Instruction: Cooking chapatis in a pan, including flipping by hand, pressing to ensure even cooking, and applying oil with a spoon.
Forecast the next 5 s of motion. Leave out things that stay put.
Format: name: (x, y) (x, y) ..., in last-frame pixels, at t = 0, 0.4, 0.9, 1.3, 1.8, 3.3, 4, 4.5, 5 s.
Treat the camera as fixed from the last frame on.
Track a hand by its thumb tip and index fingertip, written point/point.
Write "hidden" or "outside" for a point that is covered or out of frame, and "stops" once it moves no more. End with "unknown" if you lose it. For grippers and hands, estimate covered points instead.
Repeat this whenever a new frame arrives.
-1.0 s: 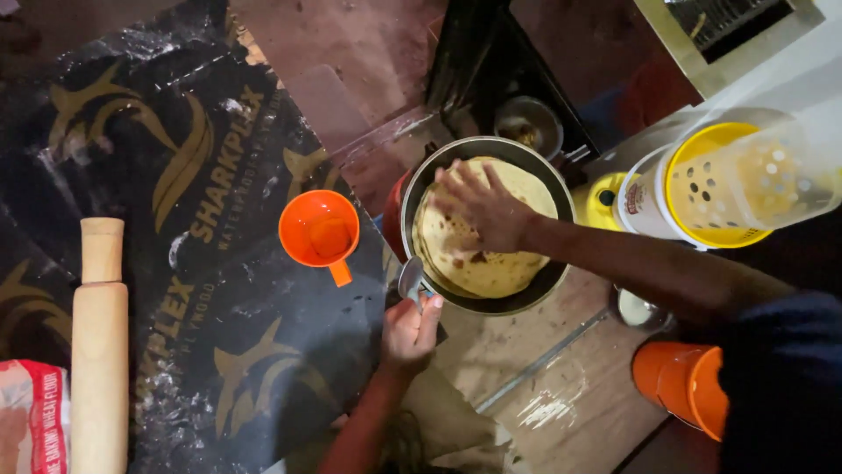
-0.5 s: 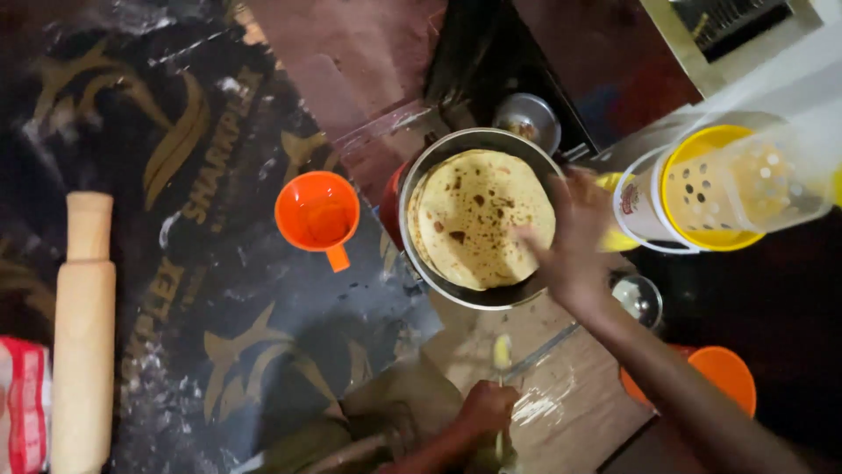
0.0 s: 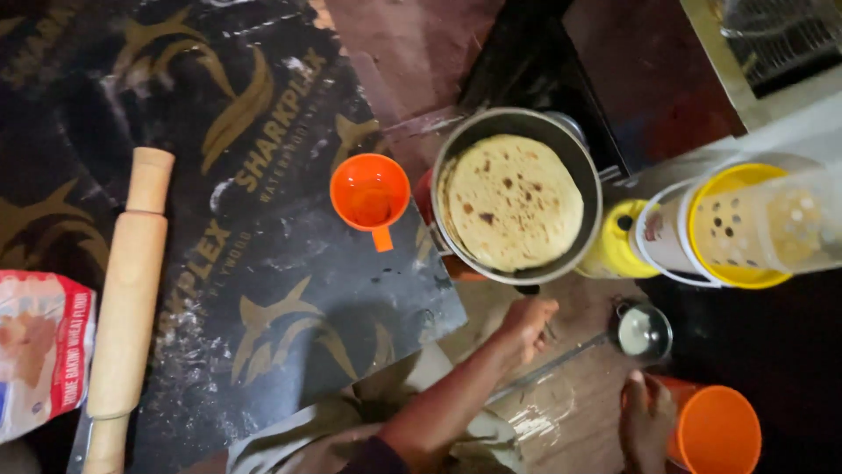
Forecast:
metal spoon: (542, 329) (494, 284) (446, 288) (446, 274) (461, 303) (555, 244) (555, 193) (514, 237) (506, 164)
orange plastic cup: (370, 192) (370, 192) (370, 192) (370, 192) (370, 192) (514, 212) (408, 212) (378, 210) (379, 210)
left hand: (556, 307)/(554, 315) (511, 327)/(510, 337) (465, 285)/(462, 313) (466, 286)/(453, 313) (480, 298)/(476, 323) (507, 261)/(514, 268) (403, 256)/(415, 270) (377, 263)/(383, 260) (389, 265)/(387, 258)
right hand: (637, 376)/(636, 379) (615, 293)/(624, 283) (497, 216)/(493, 171) (477, 170)/(508, 147) (599, 333)/(594, 280) (586, 246)/(574, 250) (581, 212)/(578, 202) (548, 232)/(550, 236) (551, 178)/(535, 178)

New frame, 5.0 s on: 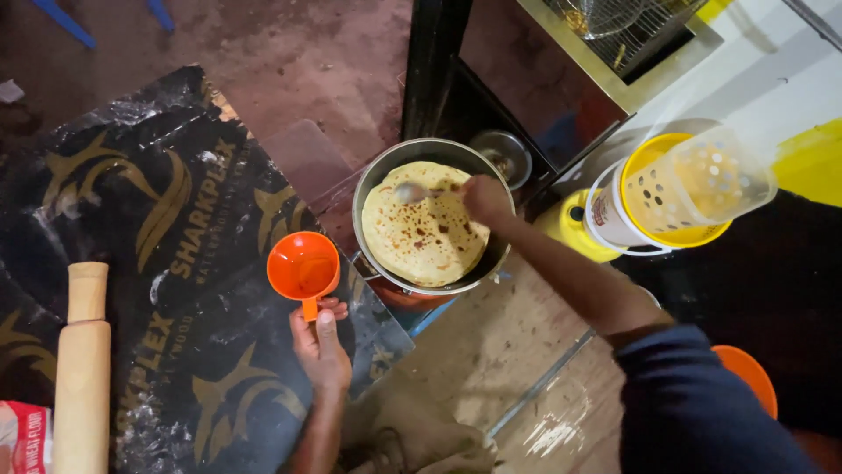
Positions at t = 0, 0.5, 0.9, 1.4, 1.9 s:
metal spoon: (432, 192) (486, 221) (471, 191) (402, 240) (450, 261)
right hand: (474, 195)/(461, 198) (507, 228)/(514, 236) (480, 206)/(486, 213) (427, 246)/(435, 254) (487, 243)/(497, 250)

